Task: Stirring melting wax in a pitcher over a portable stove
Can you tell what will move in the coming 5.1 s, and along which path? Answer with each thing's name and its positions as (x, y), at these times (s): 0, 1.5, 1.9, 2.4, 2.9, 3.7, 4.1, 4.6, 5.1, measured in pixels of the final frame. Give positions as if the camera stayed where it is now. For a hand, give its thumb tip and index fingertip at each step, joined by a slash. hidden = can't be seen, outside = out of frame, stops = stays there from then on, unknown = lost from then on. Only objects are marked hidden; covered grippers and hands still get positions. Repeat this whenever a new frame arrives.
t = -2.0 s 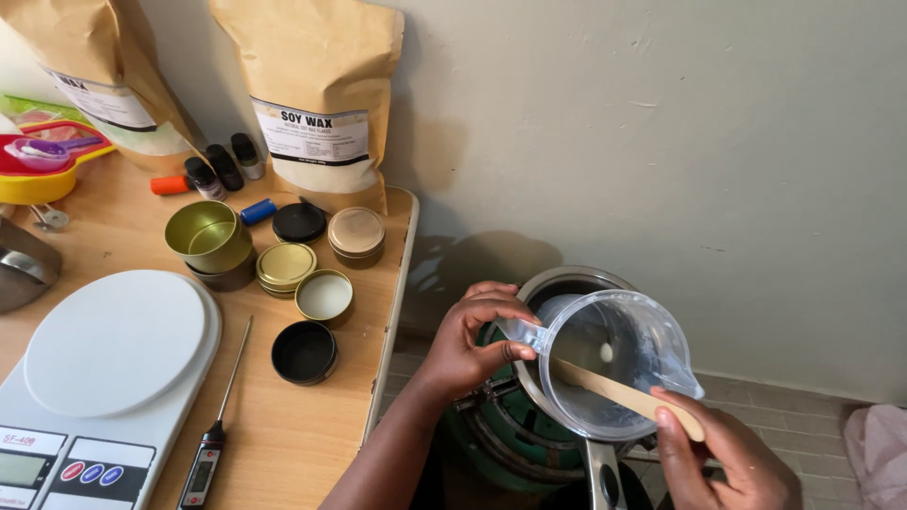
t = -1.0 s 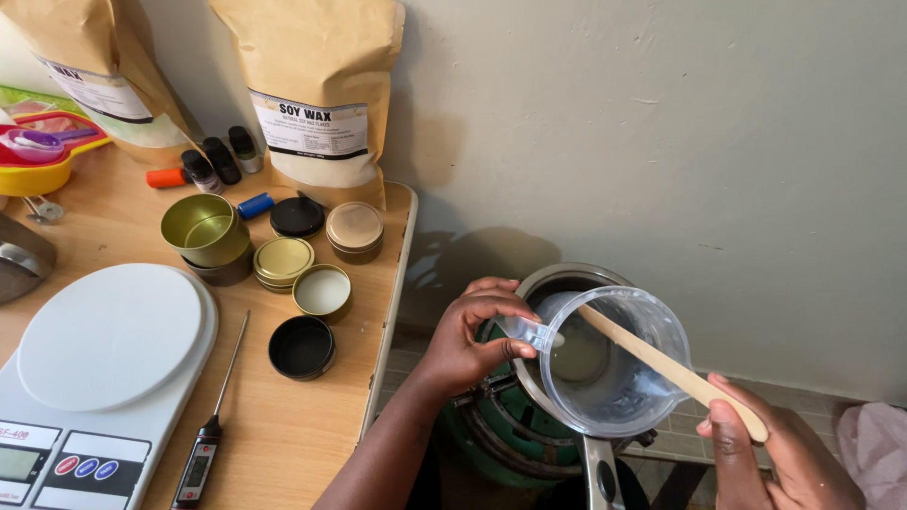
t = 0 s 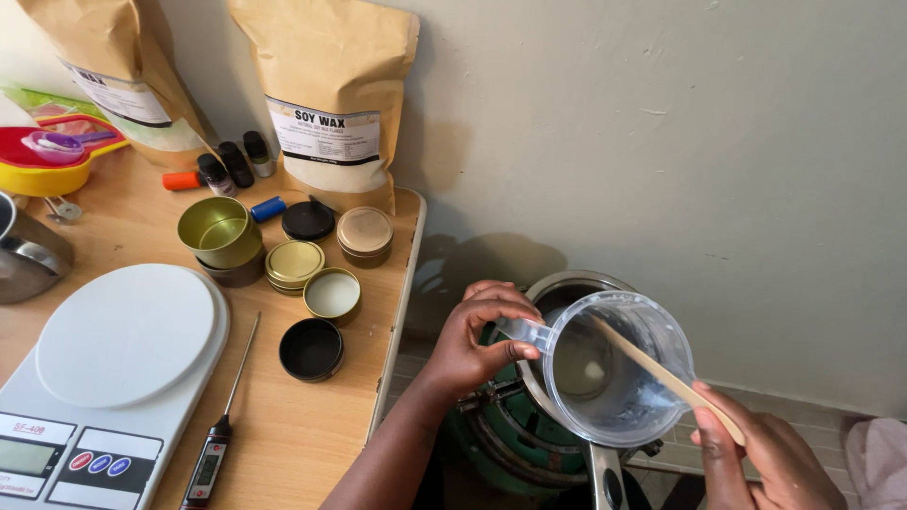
clear plastic measuring pitcher: (615, 366) (607, 341) (639, 334) (843, 411) (877, 424) outside outside outside outside
flat wooden stirring stick: (666, 377) (688, 390) (785, 445) outside outside hidden hidden hidden outside
left hand: (539, 360)/(536, 332) (530, 315)/(527, 296) (560, 330)/(543, 302) (727, 375)/(679, 328) (783, 373)/(726, 322) outside/(817, 290) outside/(782, 283) (904, 362)/(789, 304) (887, 430)/(799, 339)
right hand: (701, 430)/(701, 397) (725, 452)/(734, 419) outside/(841, 482) outside unknown

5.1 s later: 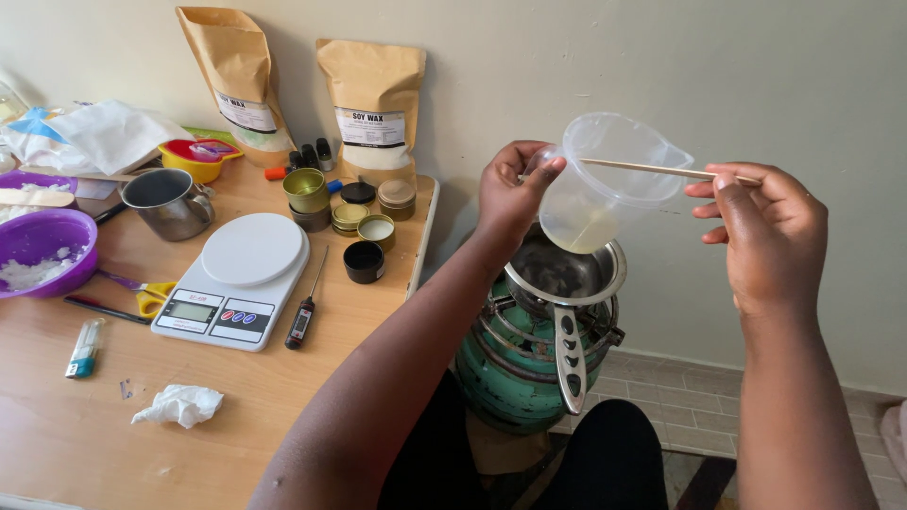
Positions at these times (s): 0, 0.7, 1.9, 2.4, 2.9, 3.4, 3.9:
clear plastic measuring pitcher: (605, 181) (563, 215) (525, 236) (529, 243) stops
flat wooden stirring stick: (670, 171) (614, 200) (548, 242) (531, 254) (552, 243) (541, 257) (555, 249)
left hand: (560, 165)/(551, 155) (513, 204)/(510, 195) (484, 229)/(489, 222) (484, 238)/(487, 229) stops
right hand: (722, 184)/(713, 173) (656, 214)/(647, 203) (567, 252)/(569, 245) (547, 258)/(550, 248) (566, 255)/(568, 245) (557, 260)/(559, 254) (565, 266)/(565, 251)

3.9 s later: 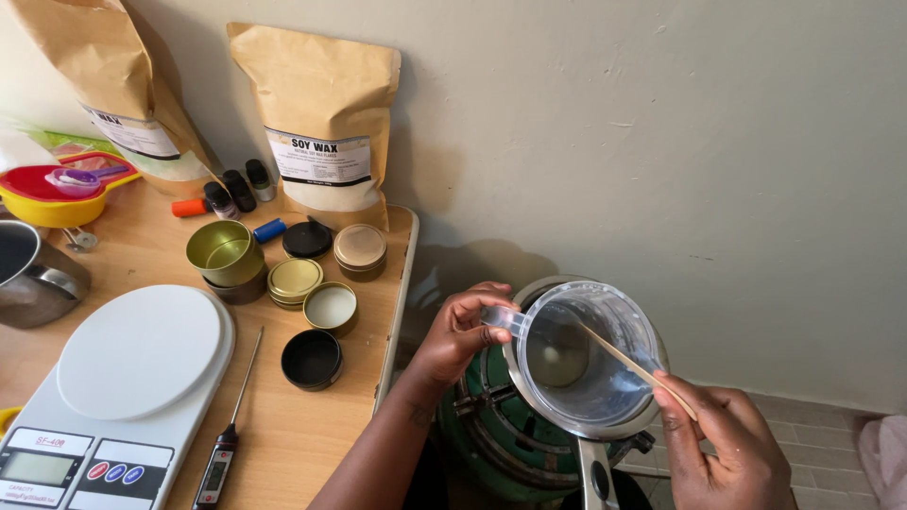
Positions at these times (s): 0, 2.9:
clear plastic measuring pitcher: (587, 353) (818, 230)
flat wooden stirring stick: (641, 371) outside
left hand: (510, 340)/(513, 317) (718, 142)/(688, 132)
right hand: (661, 411)/(663, 382) outside

